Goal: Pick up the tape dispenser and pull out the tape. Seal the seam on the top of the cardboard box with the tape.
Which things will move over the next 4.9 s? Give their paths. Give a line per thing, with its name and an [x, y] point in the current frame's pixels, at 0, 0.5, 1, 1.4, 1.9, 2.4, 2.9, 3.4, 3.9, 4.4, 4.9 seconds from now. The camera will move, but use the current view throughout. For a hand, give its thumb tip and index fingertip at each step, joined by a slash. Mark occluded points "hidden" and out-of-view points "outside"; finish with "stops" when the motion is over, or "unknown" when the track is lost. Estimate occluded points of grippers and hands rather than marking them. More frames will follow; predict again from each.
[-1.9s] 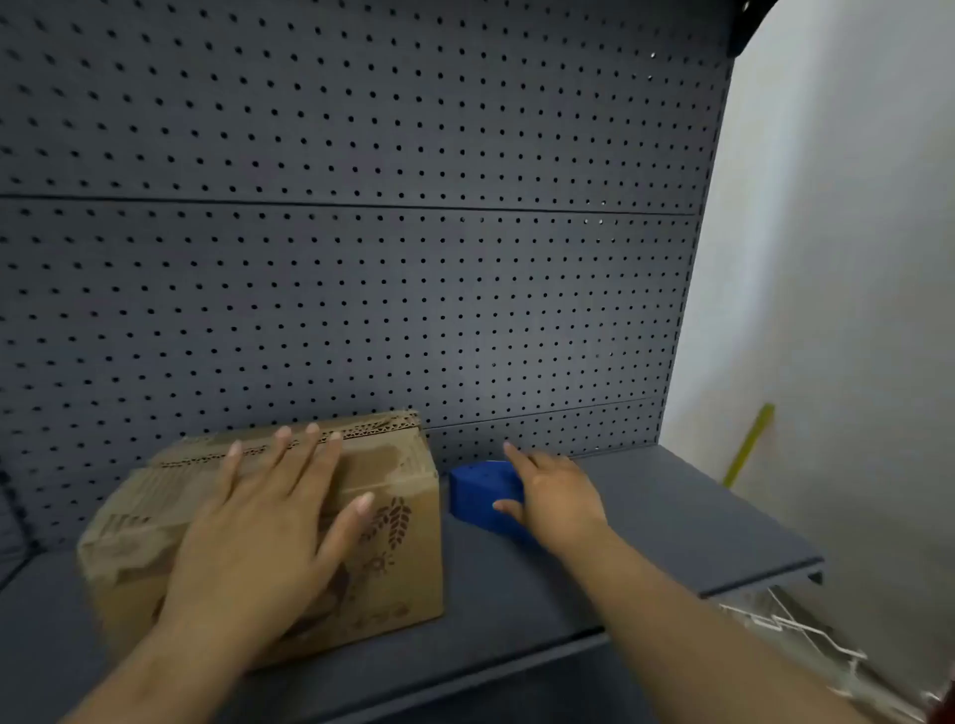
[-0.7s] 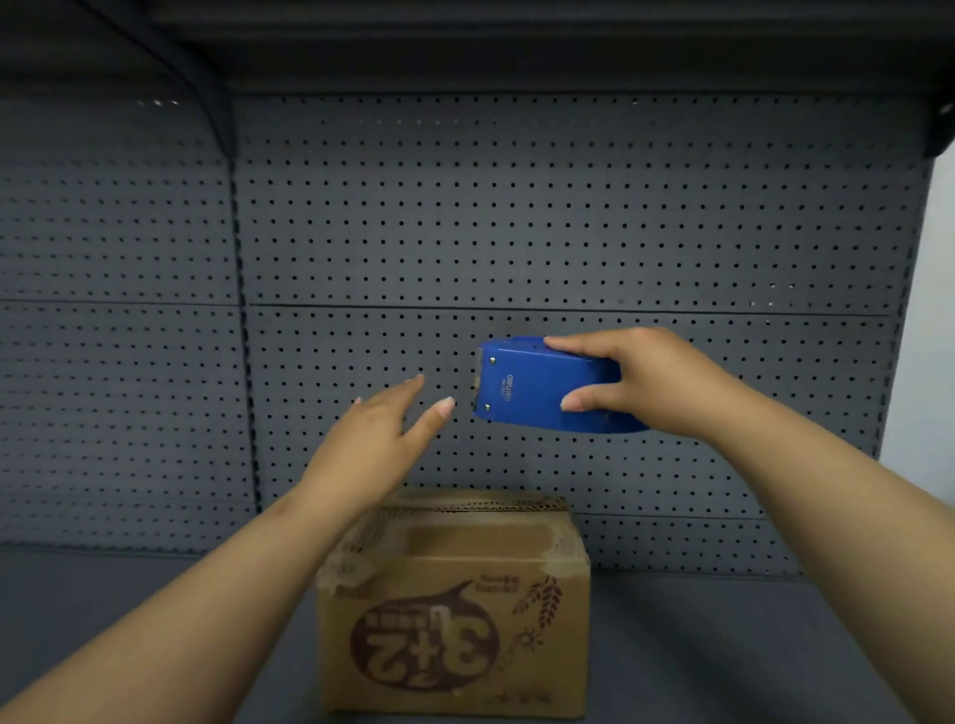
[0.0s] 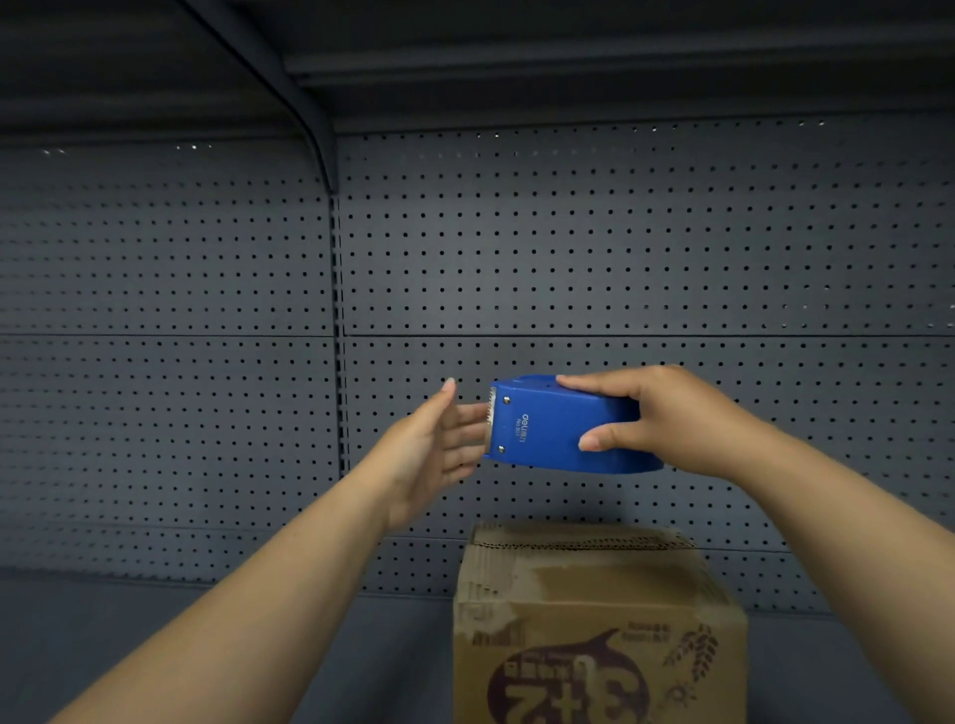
blue tape dispenser: [573, 425] [566, 436] [589, 433] [606, 434] [600, 405] [613, 412] [610, 431] [632, 467] [670, 490] [659, 465] [655, 488]
left hand: [456, 383]/[498, 409] [496, 458]/[510, 433] [498, 436]/[509, 437] [490, 440]/[501, 449] [505, 445]/[543, 483] [505, 450]/[527, 452] [475, 431]/[471, 405] [436, 437]/[418, 410] [460, 467]/[442, 439] [454, 475]/[444, 464] [471, 497]/[455, 479]
right hand: [574, 438]/[550, 370] [565, 447]/[542, 383] [590, 444]/[565, 380] [609, 443]/[585, 383] [608, 415]/[585, 356] [621, 424]/[596, 360] [618, 446]/[589, 382] [634, 473]/[599, 414] [669, 495]/[632, 450] [671, 511]/[632, 430] [648, 519]/[605, 443]

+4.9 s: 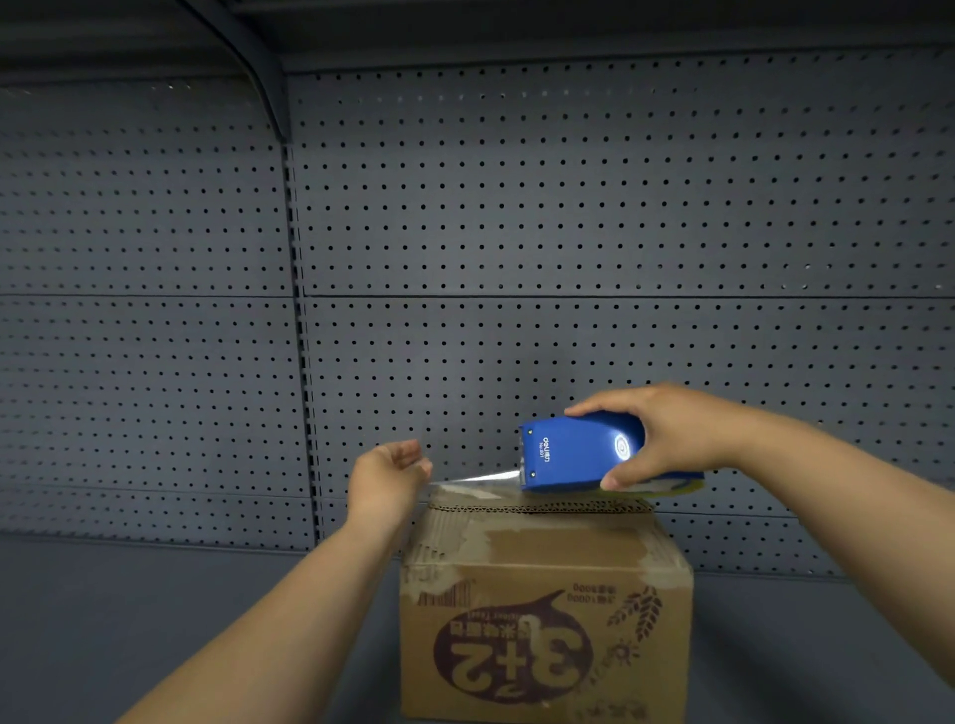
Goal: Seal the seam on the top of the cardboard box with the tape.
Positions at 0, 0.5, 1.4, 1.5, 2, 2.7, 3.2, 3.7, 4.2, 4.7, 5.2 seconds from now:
blue tape dispenser: [606, 452] [593, 471] [586, 479] [587, 480] [587, 486] [723, 493] [772, 521] [775, 529] [774, 510] [775, 527] [732, 519]
left hand: [426, 461]/[413, 443] [428, 493]/[419, 480] [469, 488]/[488, 446] [506, 504]/[503, 471] [512, 516]/[508, 489] [502, 515]/[502, 492] [517, 502]/[494, 478] [667, 536]/[651, 504] [668, 537]/[653, 502] [667, 538]/[654, 503] [705, 576]/[656, 509]
right hand: [596, 483]/[559, 407] [578, 494]/[542, 425] [566, 504]/[530, 436] [566, 504]/[530, 437] [625, 490]/[532, 447] [769, 498]/[659, 456] [813, 530]/[703, 475] [814, 533]/[706, 482] [805, 498]/[697, 470] [800, 522]/[699, 496] [773, 532]/[694, 484]

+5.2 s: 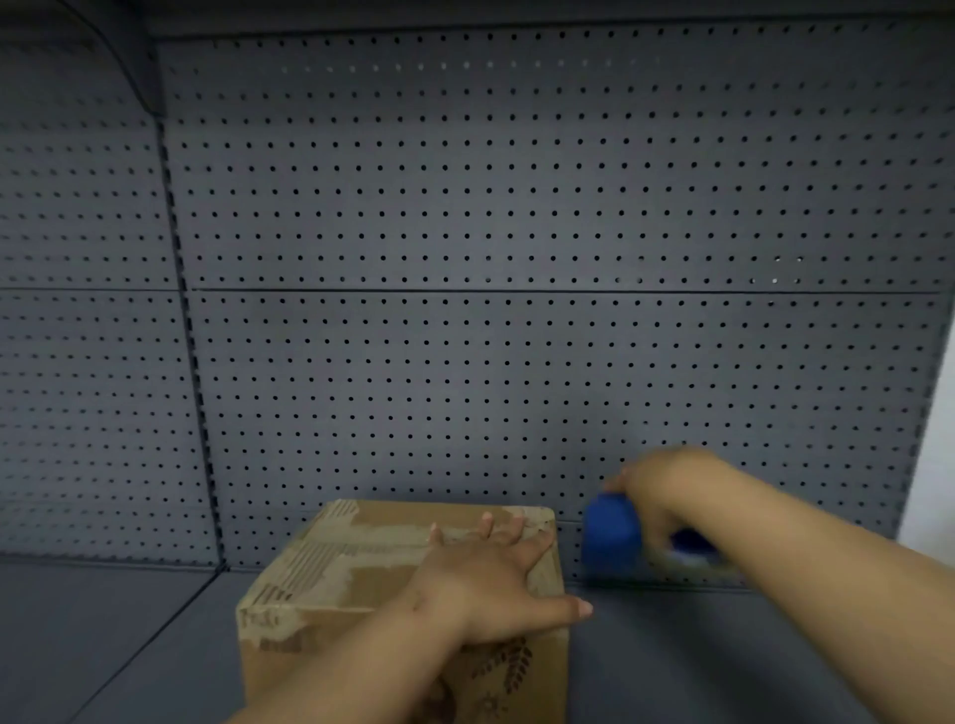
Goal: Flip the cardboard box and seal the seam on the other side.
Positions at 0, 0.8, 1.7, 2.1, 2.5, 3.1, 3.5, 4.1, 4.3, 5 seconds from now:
blue tape dispenser: [639, 534] [429, 421] [287, 444] [272, 470] [266, 488] [442, 591] [462, 596] [445, 610] [451, 614] [483, 622]
printed cardboard box: [406, 622] [321, 624] [311, 638] stops
left hand: [584, 605]/[554, 525] [240, 636]/[342, 600] [179, 405]/[249, 423] [224, 446]/[257, 448] [224, 464]/[243, 470] [159, 565]/[145, 594] [194, 591]/[179, 615] [194, 591]/[174, 629] [202, 585]/[160, 608] [277, 634]/[355, 545]
right hand: [675, 550]/[605, 495] [459, 450]/[413, 354] [339, 502]/[269, 387] [327, 530]/[255, 410] [318, 533]/[230, 406] [491, 630]/[414, 502] [500, 636]/[438, 505] [456, 670]/[430, 522] [459, 675]/[434, 528] [517, 674]/[455, 541]

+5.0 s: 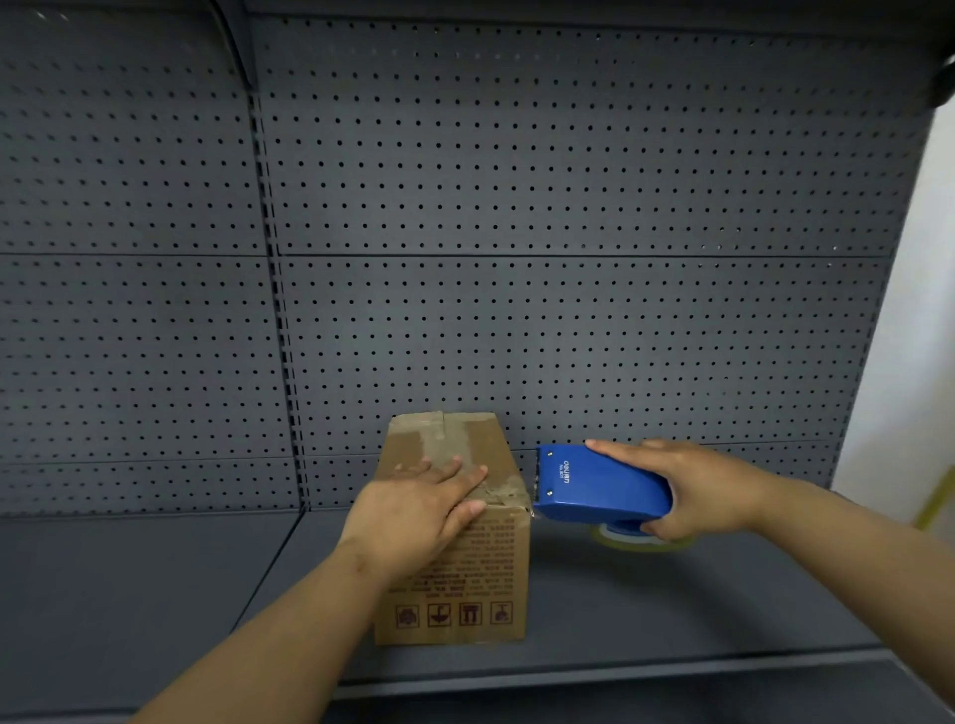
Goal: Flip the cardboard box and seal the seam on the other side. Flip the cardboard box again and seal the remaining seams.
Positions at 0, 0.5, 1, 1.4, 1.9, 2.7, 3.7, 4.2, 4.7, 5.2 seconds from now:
blue tape dispenser: [610, 490] [617, 493] [622, 501] [588, 491] [571, 504] [591, 409] [573, 378] [540, 369] [513, 363] [509, 371]
printed cardboard box: [452, 531] [452, 531] [452, 531] [452, 531] [452, 531] [456, 551] [425, 535] [456, 533] [494, 513] [487, 533]
left hand: [480, 502]/[490, 453] [473, 502]/[486, 453] [482, 502]/[494, 453] [486, 501]/[494, 456] [495, 498]/[497, 462] [521, 448]/[481, 502] [403, 429]/[362, 445] [441, 466]/[420, 442] [467, 466]/[479, 435] [420, 358]/[441, 368]
right hand: [634, 523]/[587, 436] [646, 534]/[593, 437] [655, 507]/[562, 458] [610, 472]/[543, 456] [592, 481]/[559, 462] [610, 421]/[576, 352] [595, 397]/[570, 322] [560, 388]/[535, 314] [536, 382]/[504, 312] [542, 413]/[503, 337]

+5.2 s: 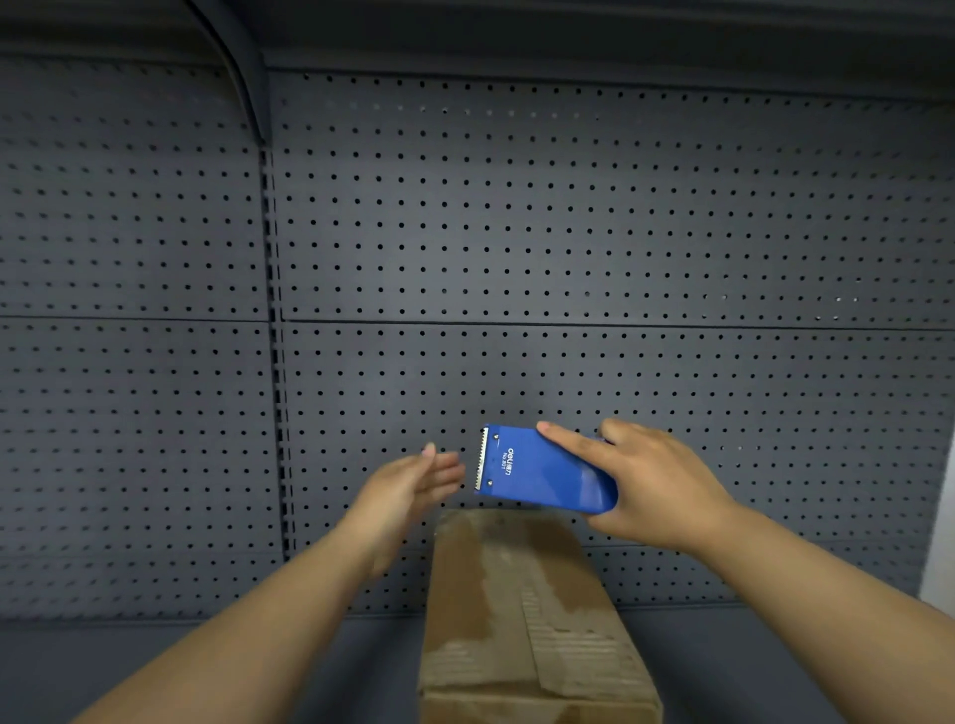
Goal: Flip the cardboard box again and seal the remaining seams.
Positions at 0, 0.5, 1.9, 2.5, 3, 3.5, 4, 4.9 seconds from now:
blue tape dispenser: [551, 469] [617, 540] outside outside outside outside outside outside
left hand: [441, 449]/[465, 459] [459, 447]/[488, 471] [420, 647]/[408, 653] [439, 664]/[380, 674] [590, 680]/[598, 603] [570, 677]/[580, 609] [571, 677]/[581, 615] [578, 683]/[590, 621]
right hand: [593, 524]/[543, 427] [622, 560]/[561, 432] outside/[723, 561] [790, 699]/[691, 566] [803, 708]/[696, 585] outside/[731, 591] outside/[754, 595] outside/[705, 674]

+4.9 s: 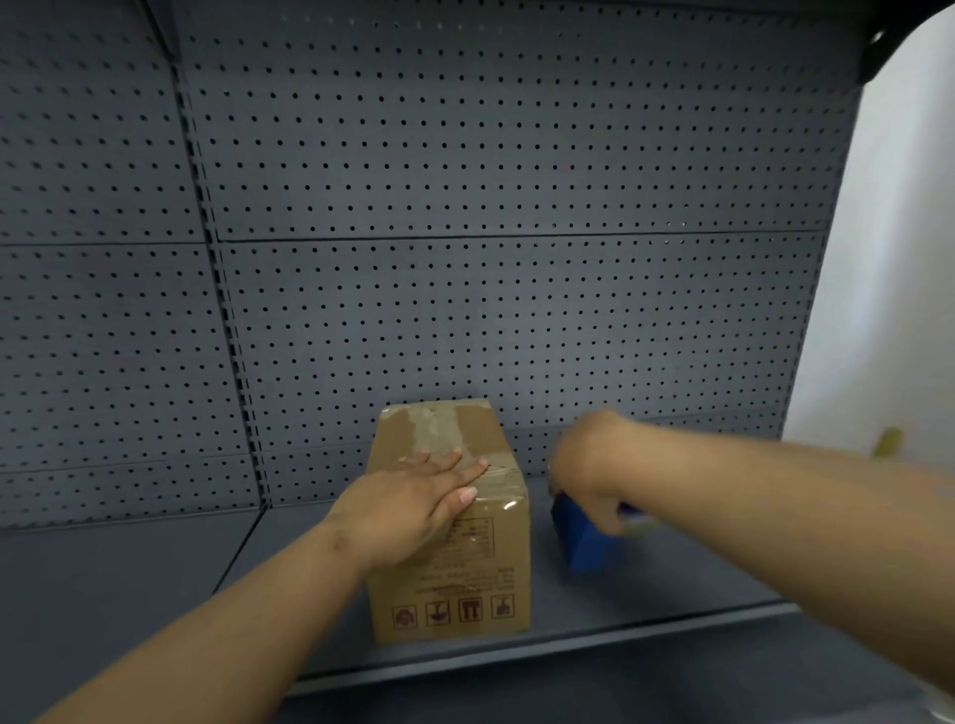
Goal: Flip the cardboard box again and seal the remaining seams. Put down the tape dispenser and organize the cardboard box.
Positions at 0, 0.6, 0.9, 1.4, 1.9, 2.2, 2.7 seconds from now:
blue tape dispenser: [594, 528] [584, 478] stops
printed cardboard box: [448, 525] [448, 525] [448, 525] [435, 529] [408, 527] [418, 521] [429, 513]
left hand: [474, 490]/[491, 457] [468, 489]/[494, 444] [469, 494]/[498, 447] [411, 517]/[454, 475] [310, 459]/[317, 467] [312, 449]/[326, 438] [312, 444]/[336, 436]
right hand: [629, 500]/[577, 488] [571, 493]/[559, 454] [590, 502]/[566, 460] [559, 421]/[558, 389] [469, 414]/[496, 452] [463, 430]/[463, 419] [479, 430]/[490, 408]

